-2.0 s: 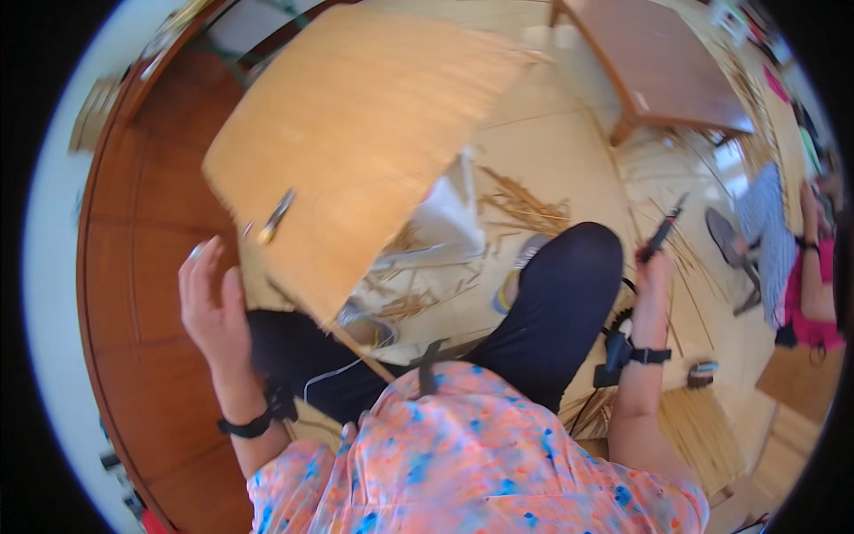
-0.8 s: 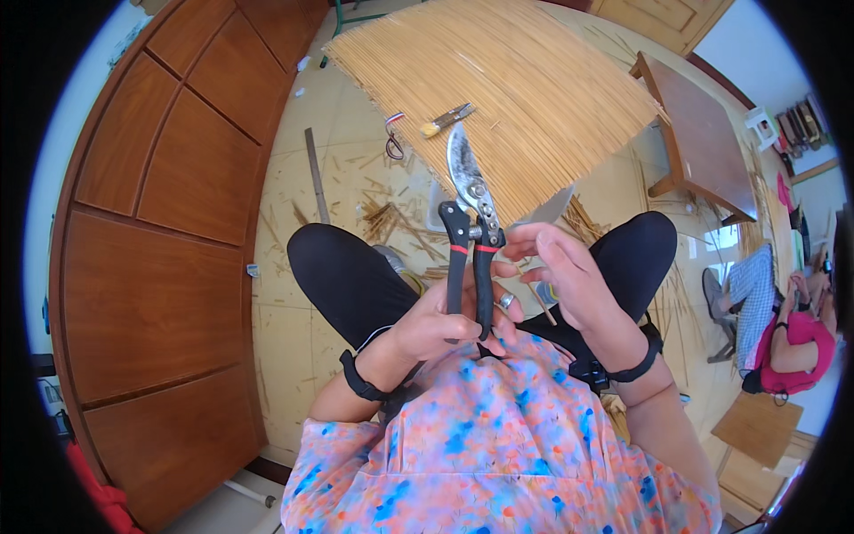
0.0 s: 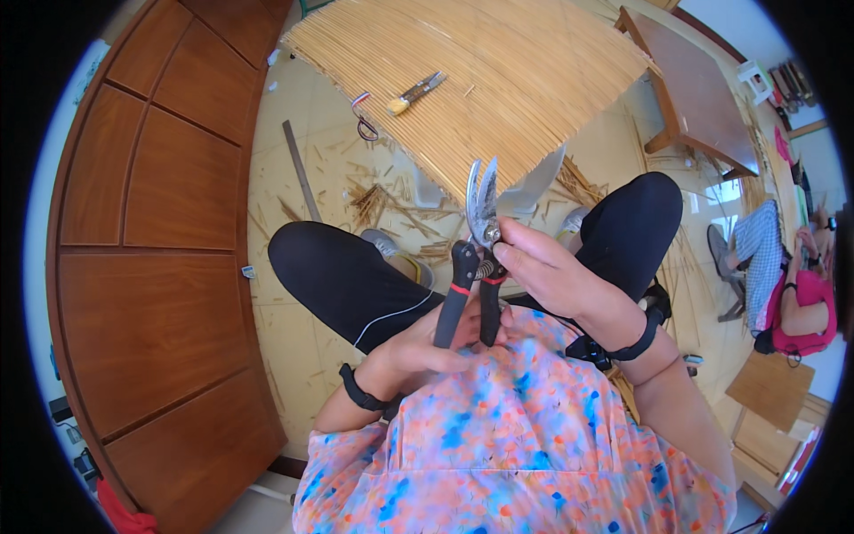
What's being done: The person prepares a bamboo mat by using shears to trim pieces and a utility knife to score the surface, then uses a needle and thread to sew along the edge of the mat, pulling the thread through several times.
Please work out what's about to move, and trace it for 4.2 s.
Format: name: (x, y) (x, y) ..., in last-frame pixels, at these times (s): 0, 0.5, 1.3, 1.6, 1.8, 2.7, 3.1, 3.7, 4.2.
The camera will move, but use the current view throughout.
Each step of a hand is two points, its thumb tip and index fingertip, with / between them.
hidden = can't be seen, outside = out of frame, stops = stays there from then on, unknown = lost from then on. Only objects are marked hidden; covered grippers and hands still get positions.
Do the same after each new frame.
black and red pruning shears: (479, 254) (389, 285) (430, 283) (426, 282) (424, 281) (433, 300) (444, 305) (489, 273) (595, 227)
thin bamboo stick: (517, 252) (517, 252) (515, 253) (516, 253) (514, 254) (524, 254) (640, 223) hidden hidden
left hand: (467, 369)/(504, 290) (376, 370)/(394, 299) (393, 350)/(415, 298) (390, 347)/(416, 299) (389, 343)/(414, 299) (394, 356)/(419, 318) (406, 363)/(429, 309) (469, 335)/(473, 279) (573, 291)/(569, 216)
right hand: (492, 252)/(468, 239) (538, 241)/(529, 235) (515, 263)/(512, 274) (514, 264)/(511, 274) (513, 265)/(510, 274) (528, 267)/(525, 278) (642, 223)/(633, 234) (617, 266)/(615, 269) (658, 236)/(656, 215)

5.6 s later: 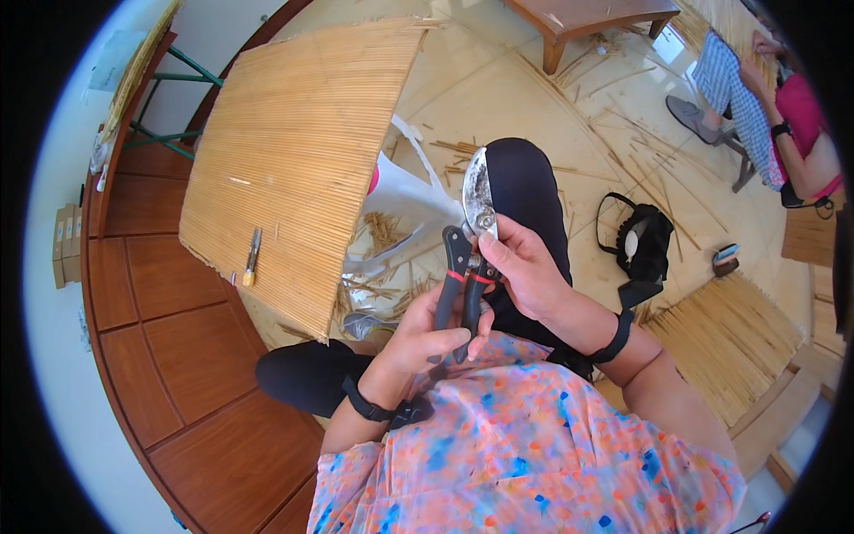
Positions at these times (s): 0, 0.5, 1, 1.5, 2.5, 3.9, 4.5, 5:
black and red pruning shears: (472, 251) (496, 206) (578, 203) hidden hidden hidden hidden hidden
small yellow-handled snips: (252, 256) (252, 256) (252, 256) (252, 256) (246, 247) (335, 302) (262, 220) (266, 222)
tiny bamboo piece: (267, 243) (267, 243) (267, 243) (267, 243) (267, 243) hidden hidden (279, 179)
left hand: (463, 337)/(489, 281) (463, 306)/(481, 267) (418, 324)/(421, 304) (405, 355)/(403, 346) (259, 257)/(249, 242) (339, 311)/(336, 293) (265, 224)/(263, 214) (271, 232)/(263, 219)
right hand: (483, 239)/(465, 238) (506, 224)/(489, 207) (575, 195)/(574, 198) (578, 214)/(577, 216) (590, 86)/(598, 64) (357, 294)/(338, 290) (297, 167)/(304, 164) (306, 160)/(311, 156)

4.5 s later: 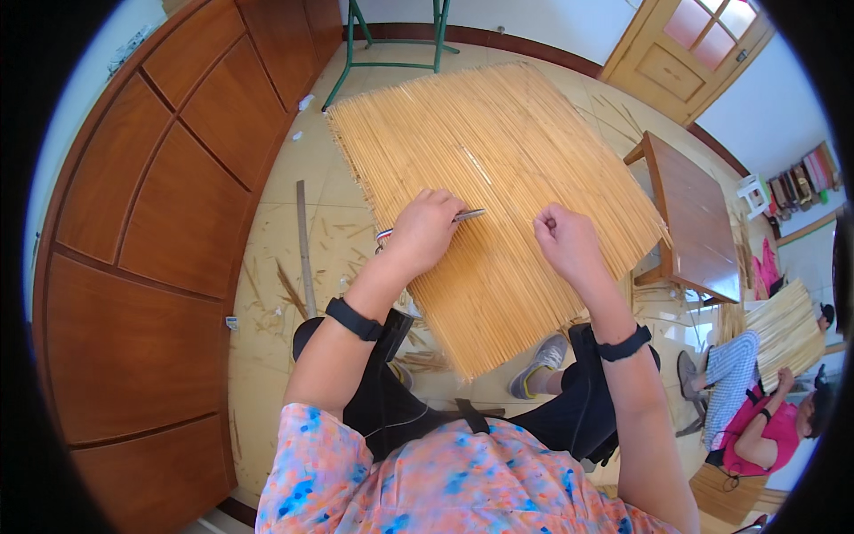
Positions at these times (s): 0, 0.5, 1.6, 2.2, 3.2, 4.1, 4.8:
right hand: (538, 223)/(541, 225) (533, 218)/(537, 220) (532, 219)/(537, 222) (529, 215)/(532, 217) (525, 210)/(522, 208) (529, 212)/(529, 213) (537, 225)/(540, 226)

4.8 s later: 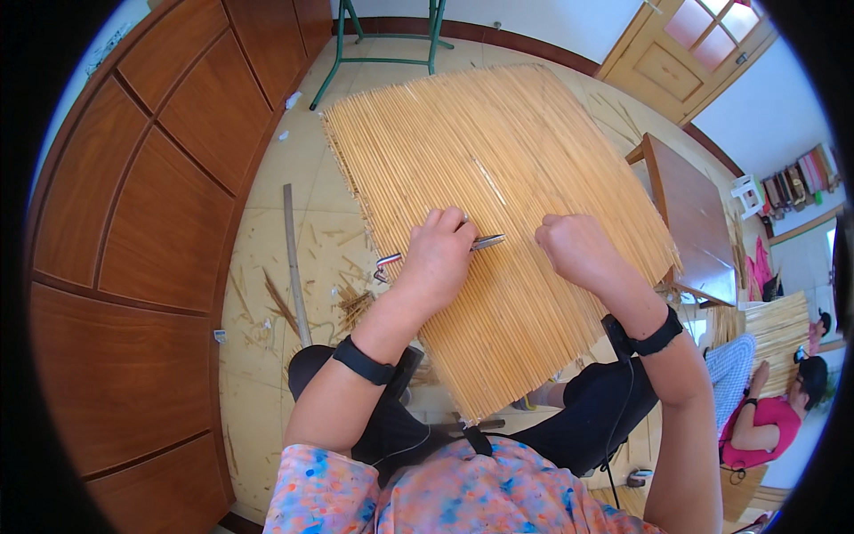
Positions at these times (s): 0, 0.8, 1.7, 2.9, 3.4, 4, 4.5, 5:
small yellow-handled snips: (483, 243) (483, 242) (481, 240) (479, 241) (508, 262) (503, 249) (499, 246) (487, 230)
tiny bamboo piece: hidden hidden hidden hidden (583, 387) (578, 401) (567, 400) hidden
left hand: (468, 252)/(471, 237) (466, 251)/(471, 235) (466, 249)/(472, 233) (467, 248)/(472, 235) (499, 260)/(501, 255) (493, 253)/(496, 246) (492, 244)/(493, 237) (475, 228)/(477, 219)
right hand: (549, 243)/(553, 244) (547, 230)/(547, 232) (542, 235)/(542, 233) (578, 285)/(580, 281) (594, 390)/(598, 385) (584, 406)/(589, 401) (573, 406)/(578, 399) (570, 404)/(574, 397)

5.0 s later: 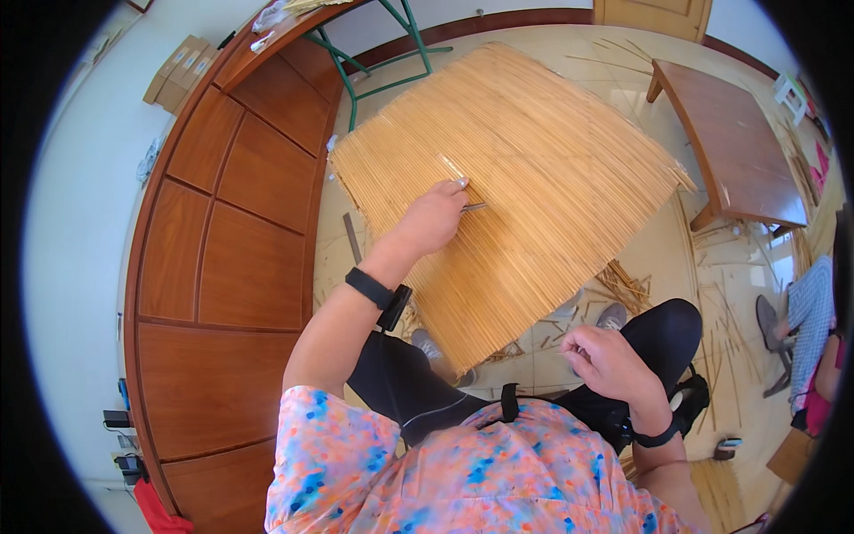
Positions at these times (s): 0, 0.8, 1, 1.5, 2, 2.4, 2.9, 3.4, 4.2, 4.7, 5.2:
small yellow-handled snips: (471, 207) (452, 173) (444, 167) (419, 209) (388, 266) (360, 321) (458, 406) (436, 386) (295, 404) (400, 403) (206, 412)
tiny bamboo piece: hidden hidden hidden hidden hidden hidden (498, 407) (468, 389) hidden hidden hidden
left hand: (457, 208)/(461, 200) (445, 180)/(443, 179) (440, 179)/(438, 177) (437, 178)/(435, 172) (447, 206)/(447, 198) (388, 318)/(396, 319) (493, 413)/(498, 398) (455, 382)/(457, 379) (305, 398)/(307, 398) (402, 403)/(407, 406) (200, 407)/(200, 404)
right hand: (568, 356)/(571, 349) (559, 359)/(561, 353) (557, 360)/(558, 352) (546, 361)/(548, 354) (543, 371)/(544, 365) (559, 356)/(559, 356) (498, 411)/(492, 413) (495, 397)/(496, 399) (524, 359)/(528, 363) (540, 340)/(545, 345) (536, 327)/(551, 333)

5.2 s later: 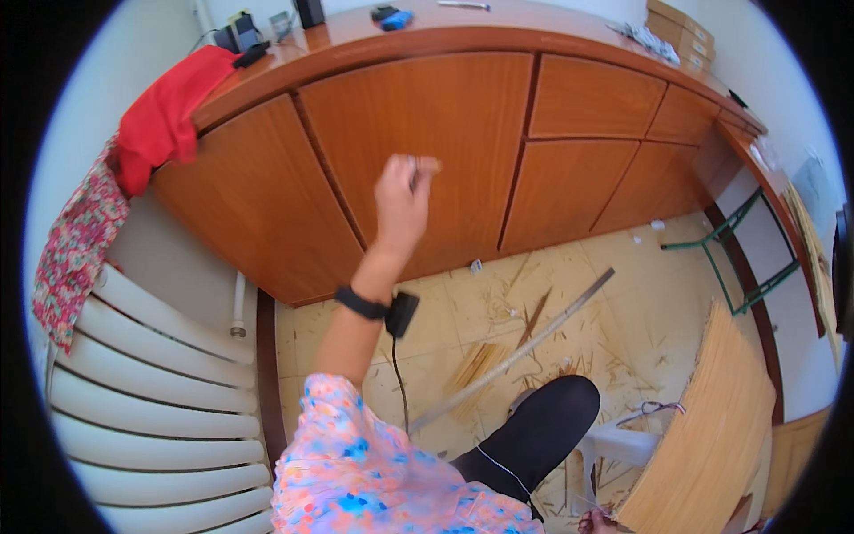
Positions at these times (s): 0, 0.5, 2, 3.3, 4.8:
small yellow-handled snips: (415, 176) hidden (636, 374) (683, 437) (683, 437)
large bamboo mat: (707, 427) (707, 427) (698, 451) outside outside
white plastic stool with pink seat: (617, 447) (617, 447) hidden (677, 468) (669, 304)
left hand: (429, 170)/(433, 169) (342, 32)/(338, 31) (649, 389)/(648, 387) (666, 465)/(646, 471) (659, 269)/(648, 282)
right hand: (591, 511)/(584, 520) (594, 508)/(589, 514) (649, 514)/(651, 499) unknown

